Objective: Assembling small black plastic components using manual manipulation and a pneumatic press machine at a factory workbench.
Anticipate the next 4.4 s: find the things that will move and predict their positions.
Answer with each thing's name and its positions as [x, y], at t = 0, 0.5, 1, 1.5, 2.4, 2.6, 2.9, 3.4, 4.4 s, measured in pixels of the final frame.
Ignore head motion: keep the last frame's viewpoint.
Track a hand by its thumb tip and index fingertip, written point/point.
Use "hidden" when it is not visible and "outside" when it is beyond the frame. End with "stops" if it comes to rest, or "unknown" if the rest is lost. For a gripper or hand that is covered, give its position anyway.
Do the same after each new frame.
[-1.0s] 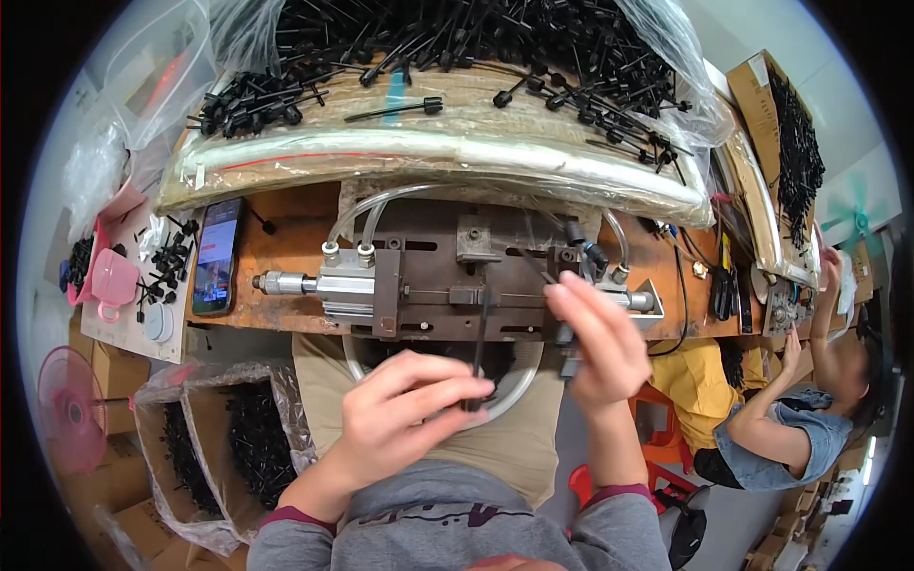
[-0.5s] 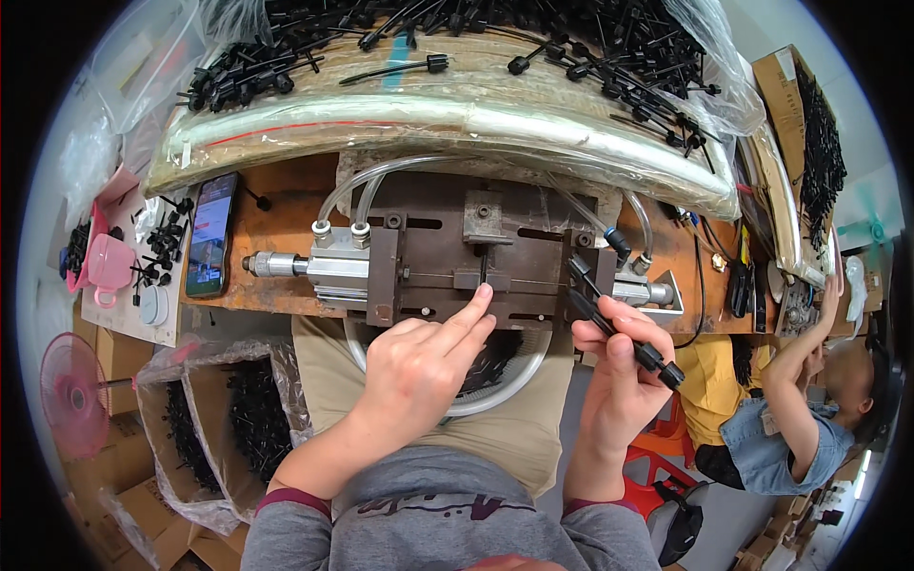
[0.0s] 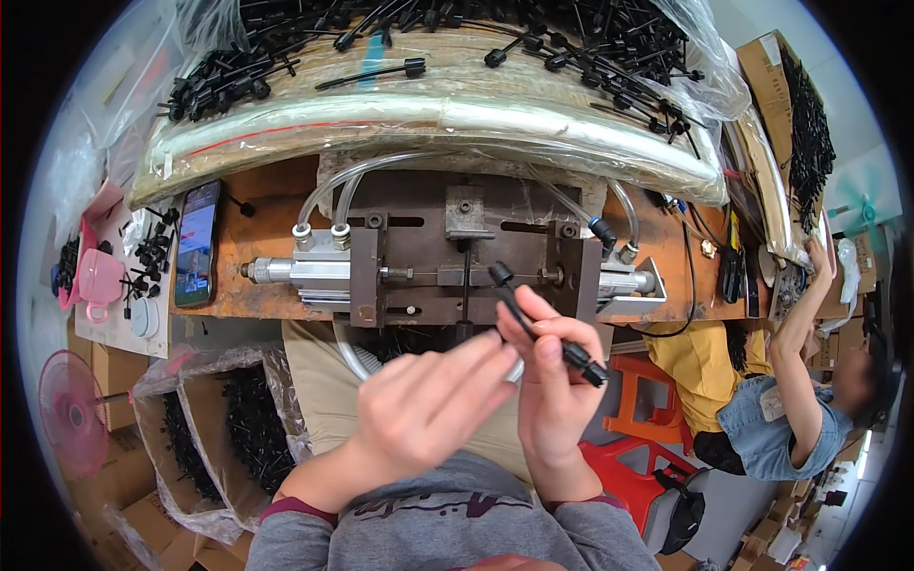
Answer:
black plastic stake: [466, 293] [464, 290] [466, 272] [465, 311] hidden hidden hidden hidden hidden
black plastic stake: [514, 297] [529, 307] [529, 341] [497, 383] [464, 301] hidden hidden hidden hidden
black plastic stake: [540, 334] [567, 341] [580, 347] [579, 345] [522, 354] [486, 320] [468, 276] [468, 276] hidden
black plastic stake: [560, 351] [584, 355] [594, 347] [596, 342] [549, 387] [544, 396] [574, 385] [507, 320] [469, 272]
left hand: [493, 386]/[503, 352] [464, 379]/[473, 346] [462, 351]/[465, 326] [475, 440]/[482, 399] [500, 422]/[507, 380] [477, 397]/[487, 363] [461, 354]/[467, 328] [459, 353]/[464, 328] [456, 442]/[446, 413]
right hand: [545, 340]/[537, 323] [575, 336]/[555, 319] [606, 333]/[583, 330] [616, 329]/[592, 324] [509, 373]/[520, 368] [505, 368]/[529, 357] [518, 437]/[580, 362] [487, 373]/[504, 352] [465, 345]/[469, 329]

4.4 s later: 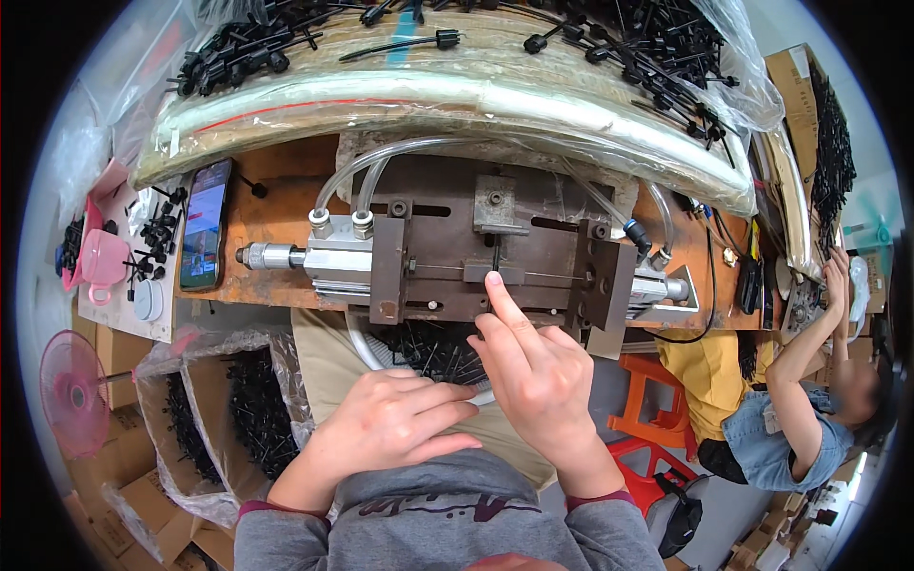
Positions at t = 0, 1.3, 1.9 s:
bunch of black plastic stakes: hidden [522, 56] [495, 49]
left hand: [472, 442]/[463, 412] [447, 432]/[441, 408] [447, 439]/[445, 413]
right hand: [486, 343]/[493, 327] [571, 74]/[511, 32] [526, 53]/[489, 18]

